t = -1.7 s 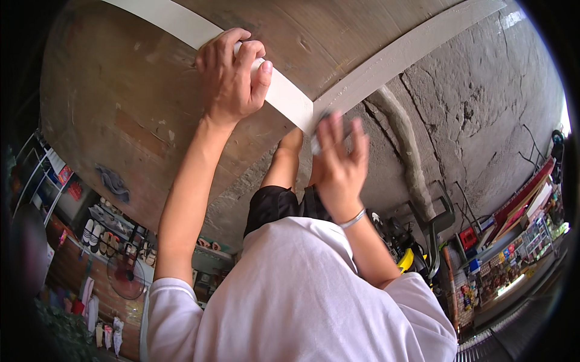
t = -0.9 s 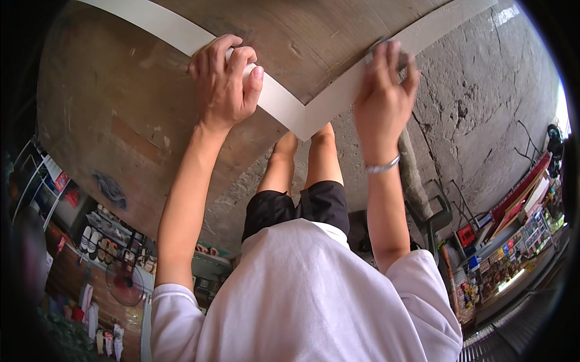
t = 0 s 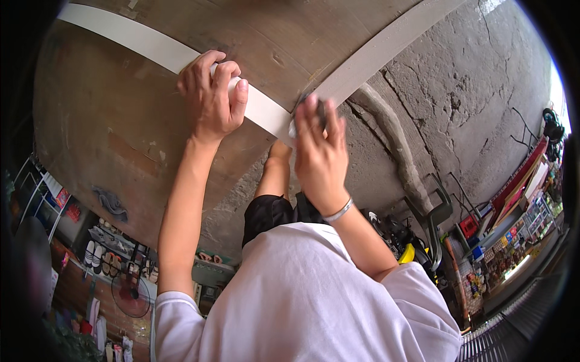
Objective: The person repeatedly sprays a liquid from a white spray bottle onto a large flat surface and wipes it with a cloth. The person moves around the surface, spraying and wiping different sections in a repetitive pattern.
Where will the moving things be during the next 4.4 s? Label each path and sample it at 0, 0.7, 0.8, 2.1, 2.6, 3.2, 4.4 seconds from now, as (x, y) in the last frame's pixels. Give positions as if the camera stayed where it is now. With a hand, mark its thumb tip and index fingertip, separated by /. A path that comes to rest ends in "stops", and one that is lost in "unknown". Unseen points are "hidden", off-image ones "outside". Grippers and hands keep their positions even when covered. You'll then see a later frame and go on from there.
white rectangular picture frame: (172, 54) (172, 55) (173, 56) (174, 52) (170, 53) (248, 118) (139, 52)
gray sanding pad: (308, 115) (337, 76) (302, 114) (412, 28) outside (389, 34) outside
left hand: (243, 78)/(235, 70) (243, 79)/(235, 70) (243, 78)/(235, 69) (244, 78)/(235, 68) (238, 85)/(230, 76) (232, 100)/(223, 89) (224, 109)/(214, 99)
right hand: (309, 119)/(308, 93) (331, 96)/(334, 64) (315, 116)/(309, 89) (397, 47)/(400, 25) (426, 6)/outside (400, 36)/(399, 11) (455, 10)/outside

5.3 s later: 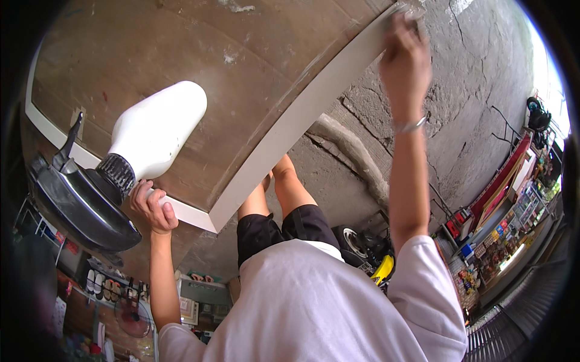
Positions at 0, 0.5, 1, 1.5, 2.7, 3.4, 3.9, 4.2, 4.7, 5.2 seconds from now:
white rectangular picture frame: (89, 160) (85, 157) (127, 183) (190, 206) (134, 138) (130, 133) (161, 154) (208, 177) (282, 145) (267, 165)
gray sanding pad: (403, 20) (306, 109) (324, 81) (375, 30) (302, 119) (285, 171) (318, 179) (370, 154) (414, 9) (439, 119)
white spray bottle with black trigger: (139, 149) (139, 149) (139, 149) (139, 149) (139, 149) (139, 149) (139, 149) (139, 149) (139, 149) (143, 136)
left hand: (166, 202)/(161, 191) (166, 202)/(160, 191) (166, 201)/(160, 189) (167, 199)/(162, 188) (175, 182)/(169, 174) (119, 165)/(104, 139) (163, 198)/(142, 175) (215, 219)/(188, 202) (289, 184)/(261, 175) (169, 148)/(73, 136)
right hand: (391, 46)/(388, 16) (313, 124)/(301, 94) (320, 104)/(314, 77) (358, 46)/(359, 26) (287, 141)/(294, 119) (304, 173)/(293, 165) (331, 194)/(320, 175) (382, 171)/(373, 155) (447, 25)/(423, 3) (449, 131)/(443, 114)

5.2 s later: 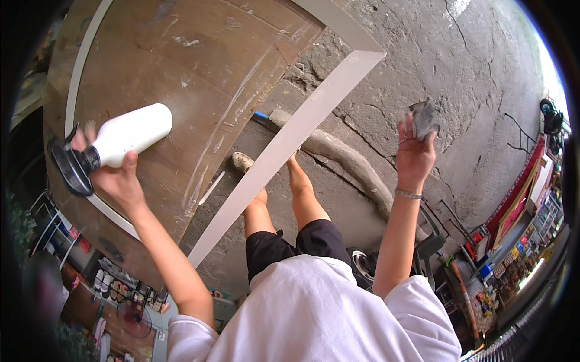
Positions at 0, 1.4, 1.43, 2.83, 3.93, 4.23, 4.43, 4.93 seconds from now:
gray sanding pad: (423, 119) (380, 137) (379, 138) (337, 162) (295, 178) (298, 177) (305, 175) (307, 159)
white spray bottle with black trigger: (120, 139) (330, 188) (331, 189) (243, 268) (220, 292) (229, 284) (234, 279) (116, 244)
left hand: (134, 148)/(79, 136) (343, 141)/(337, 136) (343, 142)/(337, 137) (236, 245)/(237, 241) (212, 276)/(214, 275) (222, 268)/(223, 267) (230, 263)/(230, 261) (90, 244)/(80, 233)
right hand: (435, 131)/(428, 113) (395, 147)/(383, 133) (394, 148)/(382, 134) (352, 172)/(341, 159) (309, 182)/(297, 172) (314, 183)/(301, 172) (323, 180)/(307, 168) (332, 170)/(318, 162)

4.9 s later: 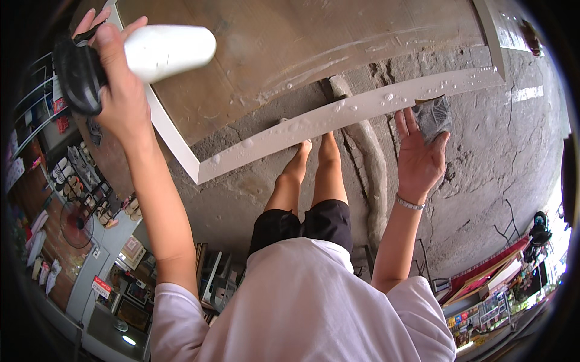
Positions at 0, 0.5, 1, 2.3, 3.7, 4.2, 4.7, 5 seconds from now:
white rectangular picture frame: (340, 113) (340, 113) (331, 92) (348, 111) (348, 111) (347, 115) stops
gray sanding pad: (432, 118) (424, 78) (434, 61) (485, 46) (466, 49) (463, 49) (433, 58) (432, 55)
white spray bottle with black trigger: (150, 56) (154, 30) stops
left hand: (109, 28)/(101, 17) (153, 96)/(120, 90) (153, 83)/(126, 83) (135, 104)/(131, 98) (276, 118)/(266, 89) stops
right hand: (445, 139)/(445, 124) (444, 100)/(430, 76) (428, 90)/(431, 63) (461, 62)/(470, 44) (445, 61)/(456, 45) (446, 64)/(454, 44) (437, 64)/(445, 44) (436, 61)/(445, 44)

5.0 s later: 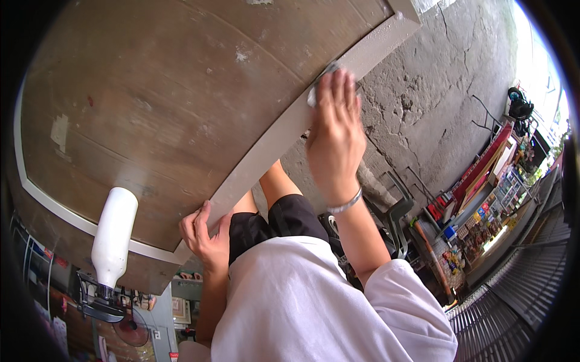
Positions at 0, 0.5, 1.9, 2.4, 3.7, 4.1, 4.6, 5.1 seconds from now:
white rectangular picture frame: (279, 138) (276, 138) (279, 135) (282, 130) (282, 124) (278, 131) (258, 159) (271, 145)
gray sanding pad: (330, 82) (387, 27) (328, 85) (397, 23) (394, 21) (382, 38) (281, 122) (348, 65)
left hand: (227, 211)/(207, 202) (227, 211)/(207, 202) (227, 213)/(206, 204) (226, 212)/(205, 204) (225, 213)/(204, 205) (226, 211)/(205, 204) (223, 218)/(198, 210) (225, 216)/(201, 212)
right hand: (337, 86)/(342, 57) (365, 60)/(370, 33) (340, 87)/(340, 55) (370, 58)/(378, 30) (371, 51)/(373, 24) (354, 68)/(355, 41) (306, 127)/(300, 96) (323, 103)/(331, 72)

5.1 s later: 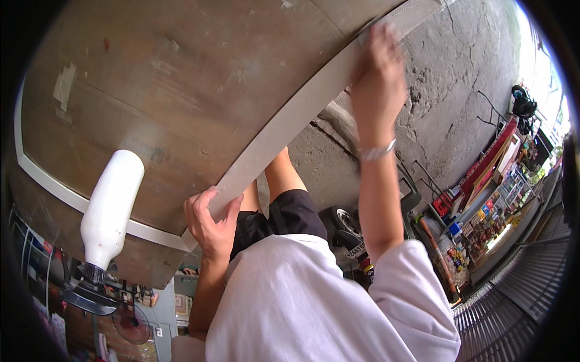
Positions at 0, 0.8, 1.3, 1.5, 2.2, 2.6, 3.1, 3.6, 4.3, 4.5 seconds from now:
white rectangular picture frame: (295, 116) (293, 118) (289, 122) (289, 122) (290, 122) (286, 128) (291, 121) (291, 118) (249, 170) (268, 143)
gray sanding pad: (379, 33) (354, 44) (320, 79) (345, 57) (351, 53) (317, 85) (327, 93) (399, 23) (261, 143) (350, 52)
left hand: (240, 195)/(214, 189) (240, 196)/(214, 191) (242, 196)/(214, 189) (242, 195)/(214, 188) (240, 196)/(213, 189) (239, 198)/(213, 191) (238, 198)/(212, 193) (236, 196)/(212, 193) (216, 223)/(195, 218) (217, 221)/(197, 217)
right hand: (353, 70)/(362, 38) (338, 88)/(338, 58) (328, 97)/(324, 67) (347, 76)/(349, 44) (347, 77)/(353, 44) (336, 94)/(330, 60) (342, 110)/(328, 76) (377, 55)/(378, 27) (279, 146)/(271, 119) (325, 89)/(335, 61)

